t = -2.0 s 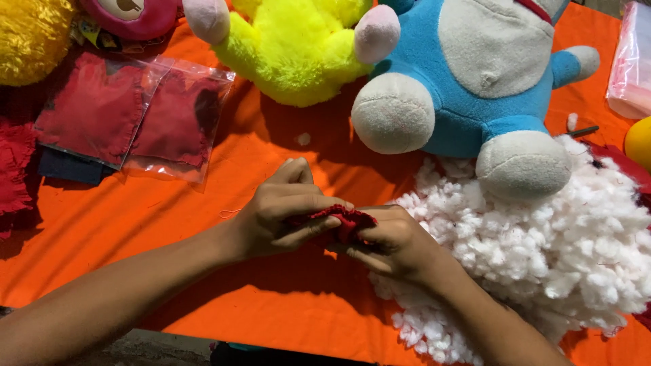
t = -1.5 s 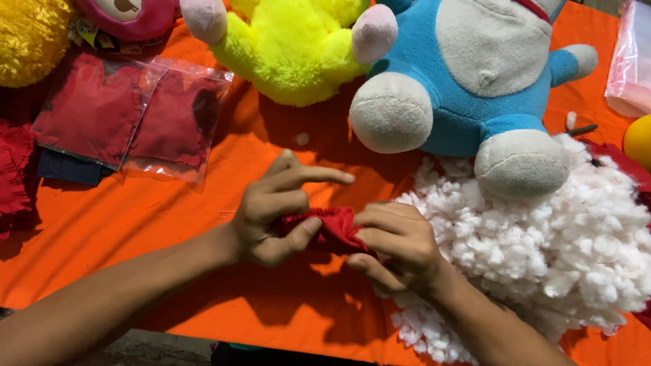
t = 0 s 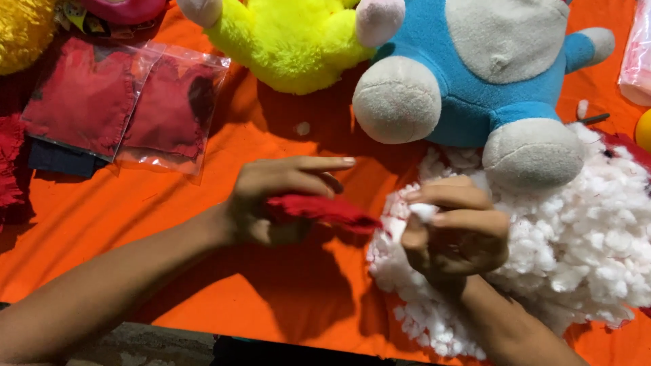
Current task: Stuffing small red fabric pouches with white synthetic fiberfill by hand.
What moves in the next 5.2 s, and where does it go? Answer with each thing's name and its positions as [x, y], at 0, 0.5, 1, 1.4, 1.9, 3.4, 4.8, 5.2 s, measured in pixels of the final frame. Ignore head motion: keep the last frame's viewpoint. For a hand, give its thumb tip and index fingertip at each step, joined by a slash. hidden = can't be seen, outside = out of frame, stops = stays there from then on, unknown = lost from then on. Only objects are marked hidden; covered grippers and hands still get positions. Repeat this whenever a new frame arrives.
red fabric pouch: [323, 211] [334, 205] [333, 201] [333, 203] [331, 206] [333, 193] [337, 196] [335, 208]
small white fiberfill tuft: [423, 211] [375, 208] [370, 208] [366, 204] [367, 207] hidden hidden hidden
left hand: [321, 219]/[332, 198] [339, 214]/[344, 185] [336, 208]/[342, 181] [337, 204]/[343, 185] [338, 215]/[349, 196] [328, 197]/[311, 209] [328, 205]/[338, 182] [337, 219]/[348, 198]
right hand: [393, 224]/[428, 226] [381, 203]/[382, 203] [367, 207]/[375, 210] [367, 203]/[362, 203] [362, 203]/[367, 204] [357, 211]/[397, 156] [359, 211]/[406, 152] [354, 226]/[367, 156]

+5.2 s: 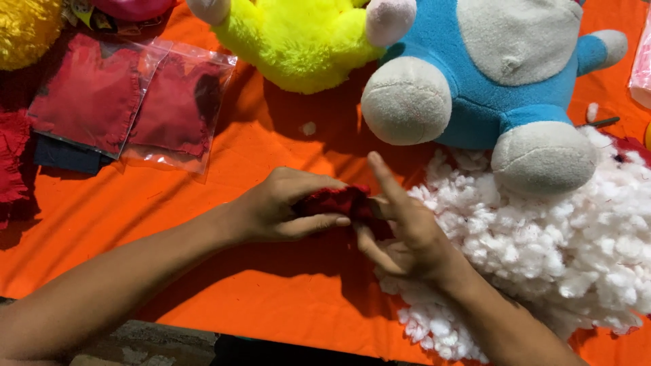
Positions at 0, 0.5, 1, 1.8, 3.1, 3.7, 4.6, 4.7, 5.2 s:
red fabric pouch: [341, 205] [365, 189] [356, 180] [339, 178] [338, 196] [333, 180] [342, 215] [342, 211] [339, 206]
small white fiberfill ball: [308, 128] [318, 152] [328, 176] [403, 207] hidden hidden hidden hidden hidden
ragged white fiberfill clump: hidden hidden hidden hidden hidden hidden [359, 146] [361, 164] [334, 149]
white fiberfill wad: hidden hidden hidden hidden hidden hidden [348, 195] [350, 194] [360, 189]
left hand: [342, 216]/[354, 196] [309, 128]/[305, 125] [333, 178]/[332, 168] [325, 176]/[333, 145] [339, 198]/[345, 183] [336, 187]/[324, 169] [343, 225]/[349, 202] [340, 220]/[344, 200] [345, 217]/[348, 194]
right hand: [359, 223]/[374, 153] [388, 200]/[402, 160] [372, 200]/[379, 153] [391, 206]/[395, 200] [337, 236]/[362, 162] [407, 190]/[408, 164] [362, 204]/[360, 194] [366, 203]/[364, 193] [363, 198]/[369, 174]

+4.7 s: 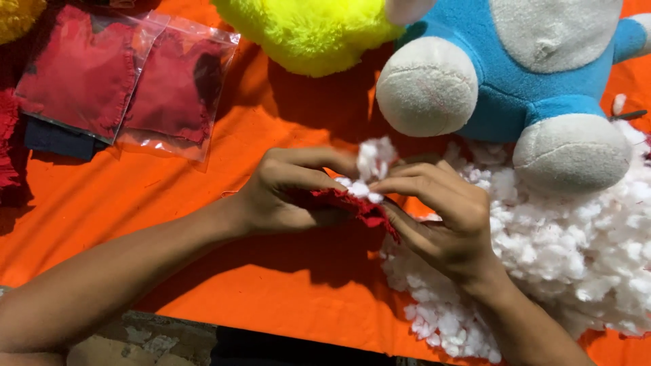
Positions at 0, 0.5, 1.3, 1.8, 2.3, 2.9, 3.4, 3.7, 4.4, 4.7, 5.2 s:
red fabric pouch: [352, 207] [348, 202] [350, 204] [345, 187] [320, 160] [341, 183] [342, 197] [346, 195] [357, 223] [354, 227] [353, 232]
ragged white fiberfill clump: [374, 159] [347, 144] stops
white fiberfill wad: [360, 189] [371, 185] [350, 180] [375, 163] [371, 178] [410, 166] [373, 182] [367, 176] [366, 222] [361, 229] [363, 228]
left hand: [349, 217]/[354, 196] [355, 214]/[359, 189] [355, 215]/[357, 196] [355, 196]/[358, 182] [320, 145]/[314, 144] [347, 179]/[347, 175] [345, 189]/[352, 181] [348, 192]/[358, 184] [350, 221]/[359, 215] [351, 231]/[361, 211] [346, 228]/[355, 218]
right hand: [377, 200]/[376, 189] [373, 193]/[381, 169] [403, 173]/[405, 175] [404, 171]/[388, 150] [376, 187]/[373, 161] [405, 167]/[421, 154] [377, 193]/[391, 180] [360, 214]/[380, 187] [382, 239]/[378, 222] [367, 247]/[372, 223] [367, 233]/[388, 218]

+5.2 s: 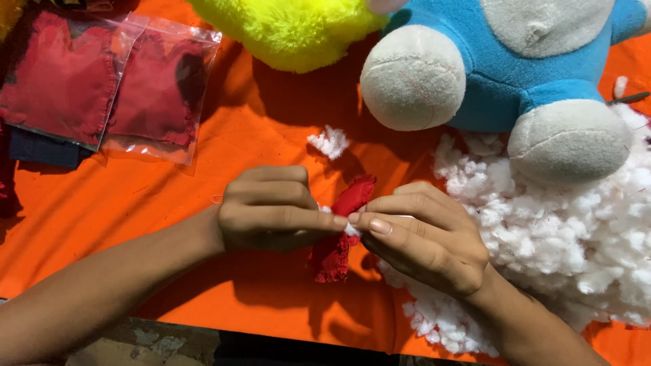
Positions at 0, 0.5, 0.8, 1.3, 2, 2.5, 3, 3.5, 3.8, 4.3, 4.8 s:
red fabric pouch: [341, 232] [335, 235] [341, 224] [345, 225] [346, 230] [342, 237] [335, 247] [329, 258] [332, 221] [334, 207] [328, 217]
white fiberfill wad: [351, 228] [350, 224] [349, 221] [344, 217] [332, 215] [351, 221] [354, 233] [335, 222] hidden hidden hidden
left hand: [335, 228]/[343, 218] [329, 212]/[339, 207] [333, 221]/[342, 212] [328, 227]/[345, 225] [322, 225]/[347, 234] [322, 223]/[343, 229] [317, 228]/[347, 234] [334, 239]/[353, 235] [285, 288]/[339, 201] [332, 214]/[351, 189] [324, 213]/[360, 183]
right hand: [356, 233]/[374, 217] [366, 229]/[351, 206] [388, 224]/[427, 206] [355, 236]/[393, 192] [355, 246]/[350, 224] [367, 241]/[389, 208] [357, 253]/[363, 225] [349, 244]/[353, 238] [361, 232]/[376, 224] [352, 220]/[365, 200] [338, 235]/[339, 211]

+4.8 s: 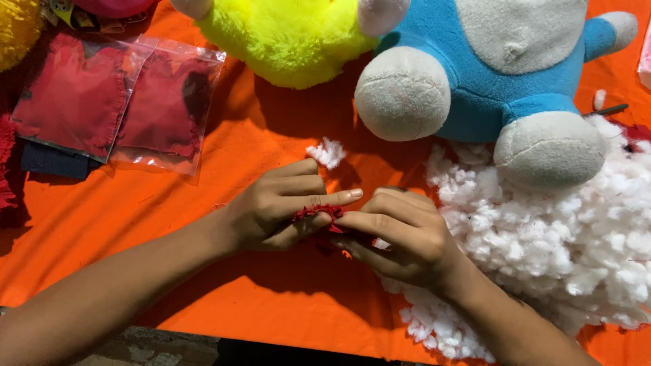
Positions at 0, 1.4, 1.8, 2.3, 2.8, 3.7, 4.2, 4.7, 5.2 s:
red fabric pouch: [325, 222] [338, 218] [335, 209] [338, 222] [337, 214] [337, 219] [334, 241] [337, 227] [337, 223]
white fiberfill tuft: hidden hidden hidden hidden hidden [409, 228] [368, 185] [367, 176] [402, 179]
left hand: [322, 218]/[356, 189] [334, 228]/[350, 205] [323, 207]/[346, 182] [331, 235]/[352, 209] [330, 218]/[341, 201] [341, 233]/[340, 208] [324, 234]/[336, 212] [325, 235]/[340, 208] [318, 215]/[340, 198]
right hand: [335, 239]/[336, 216] [343, 224]/[360, 231] [358, 213]/[371, 227] [362, 217]/[361, 233] [350, 234]/[340, 231] [388, 250]/[402, 229] [374, 193]/[378, 182] [372, 182]/[379, 171] [398, 183]/[412, 180]

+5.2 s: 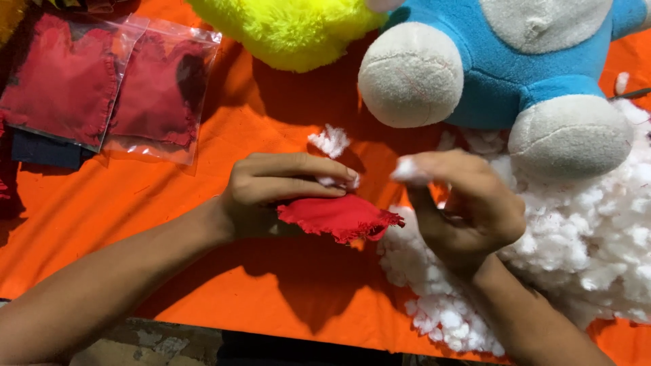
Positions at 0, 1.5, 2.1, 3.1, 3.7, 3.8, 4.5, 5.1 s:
red fabric pouch: [339, 218] [327, 191] [330, 189] [324, 186] [336, 199] [338, 200] [333, 202] [335, 206]
white fiberfill tuft: [409, 171] [385, 198] [380, 207] [369, 192] [391, 207] [386, 204] [373, 208] [364, 204]
left hand: [318, 210]/[342, 190] [328, 207]/[343, 176] [331, 203]/[341, 174] [326, 200]/[338, 169] [321, 206]/[346, 180] [324, 207]/[345, 183] [317, 207]/[347, 188] [323, 212]/[348, 188]
right hand: [404, 174]/[419, 171] [391, 214]/[396, 196] [387, 227]/[394, 210] [357, 209]/[377, 191] [392, 231]/[412, 214] [387, 227]/[399, 201] [379, 231]/[384, 207] [363, 214]/[359, 201]

